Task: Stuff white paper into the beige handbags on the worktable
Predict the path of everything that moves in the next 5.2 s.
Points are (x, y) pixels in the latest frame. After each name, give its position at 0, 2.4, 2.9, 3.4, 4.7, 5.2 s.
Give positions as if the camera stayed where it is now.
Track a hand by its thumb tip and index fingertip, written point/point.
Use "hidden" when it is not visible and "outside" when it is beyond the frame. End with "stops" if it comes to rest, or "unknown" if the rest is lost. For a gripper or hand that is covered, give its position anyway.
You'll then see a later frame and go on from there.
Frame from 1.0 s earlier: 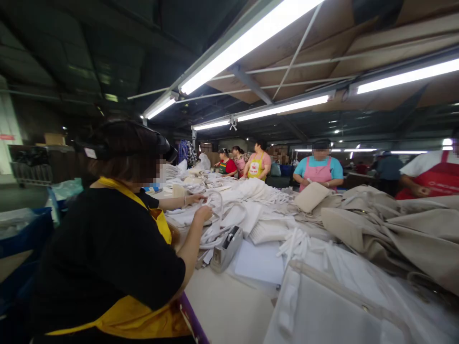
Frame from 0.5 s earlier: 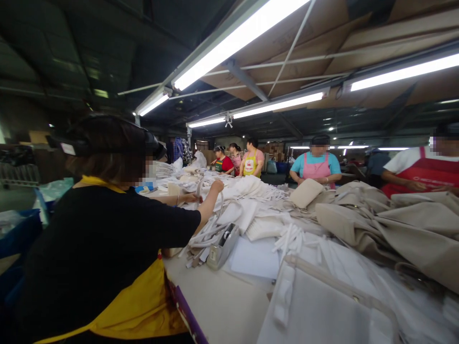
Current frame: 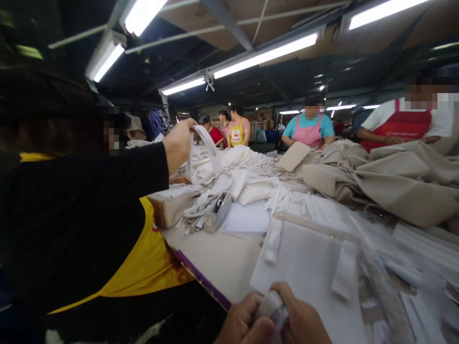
beige handbag with foam-wrapped handles: (305, 282) hidden (308, 260) (308, 268) (309, 300) (305, 293)

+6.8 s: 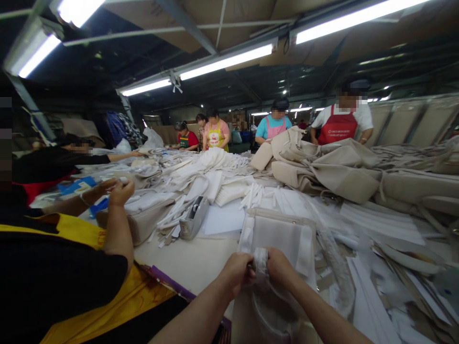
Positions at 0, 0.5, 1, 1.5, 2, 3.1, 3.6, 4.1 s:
beige handbag with foam-wrapped handles: (276, 277) (276, 277) (278, 282) (277, 273) (281, 264) (282, 275) (291, 275) (291, 274)
left hand: (256, 257)/(258, 264) (268, 257)/(267, 264) (268, 252)/(270, 259) (262, 250)/(266, 258) (265, 253)/(265, 257) (267, 257)/(268, 262) (267, 261)/(270, 261) (264, 256)/(270, 252)

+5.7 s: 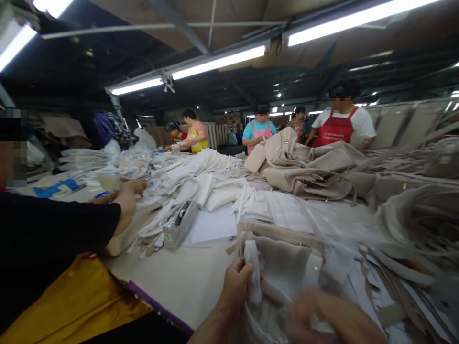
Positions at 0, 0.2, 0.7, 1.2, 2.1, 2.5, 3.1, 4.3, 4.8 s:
beige handbag with foam-wrapped handles: (278, 287) (278, 285) (275, 287) (275, 296) (274, 292) (274, 297) (276, 293) (279, 284) (276, 284)
brown cardboard strip: hidden hidden hidden (392, 324) outside (387, 324) (280, 276) (262, 267) hidden
left hand: (254, 265)/(257, 262) (254, 266)/(257, 265) (254, 265)/(257, 261) (255, 264)/(254, 256) (251, 264)/(250, 256) (251, 264)/(252, 259) (248, 265)/(252, 262) (252, 272)/(241, 261) (249, 273)/(241, 264)
right hand: (277, 275)/(277, 288) (261, 241)/(264, 256) (253, 245)/(253, 253) (262, 247)/(265, 248) (373, 306)/(386, 318) (387, 306)/(392, 321) (295, 279)/(298, 293) (271, 265)/(273, 275) (258, 267)/(259, 277)

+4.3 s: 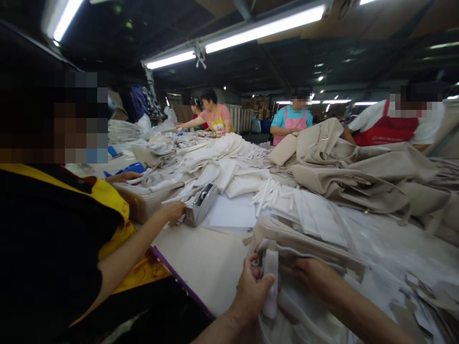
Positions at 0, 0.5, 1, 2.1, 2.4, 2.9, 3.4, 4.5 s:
beige handbag with foam-wrapped handles: (301, 291) (298, 291) (299, 290) (301, 287) (305, 288) (302, 285) (304, 283) (302, 281)
brown cardboard strip: (287, 270) hidden hidden (289, 313) (286, 307) (299, 300) (316, 303) hidden
left hand: (273, 272)/(260, 255) (270, 272)/(259, 259) (272, 272)/(265, 262) (275, 278)/(269, 268) (272, 275)/(273, 273) (270, 267)/(271, 270) (269, 267)/(268, 266) (267, 266)/(264, 262)
right hand: (294, 269)/(294, 279) (279, 267)/(277, 276) (281, 267)/(281, 275) (268, 264)/(263, 263) (269, 261)/(265, 263) (290, 259)/(281, 256) (300, 271)/(280, 261) (295, 277)/(284, 277)

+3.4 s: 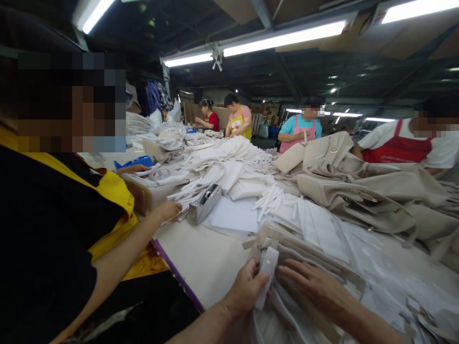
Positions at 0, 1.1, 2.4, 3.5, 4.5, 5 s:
left hand: (269, 273)/(268, 273) (268, 272)/(264, 268) (269, 265)/(268, 266) stops
right hand: (299, 282)/(280, 269) (295, 287)/(283, 285) (262, 254)/(263, 259) (266, 260)/(258, 255) (263, 255)/(255, 254) (267, 256)/(243, 234)

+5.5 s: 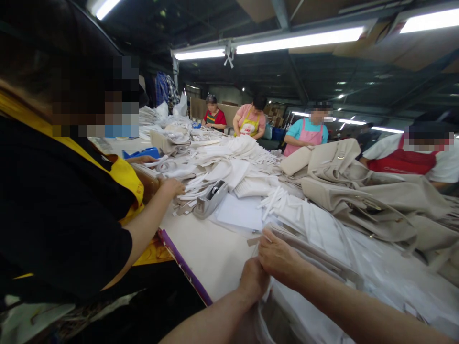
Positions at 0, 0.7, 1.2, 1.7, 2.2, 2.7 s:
beige handbag with foam-wrapped handles: (303, 294) (302, 300) (298, 303) (297, 303) (297, 295) (297, 299)
right hand: (261, 258)/(261, 260) (282, 276)/(272, 265) (282, 278)/(271, 266) (288, 268)/(284, 274) (281, 260)/(283, 273) (281, 261)/(280, 273)

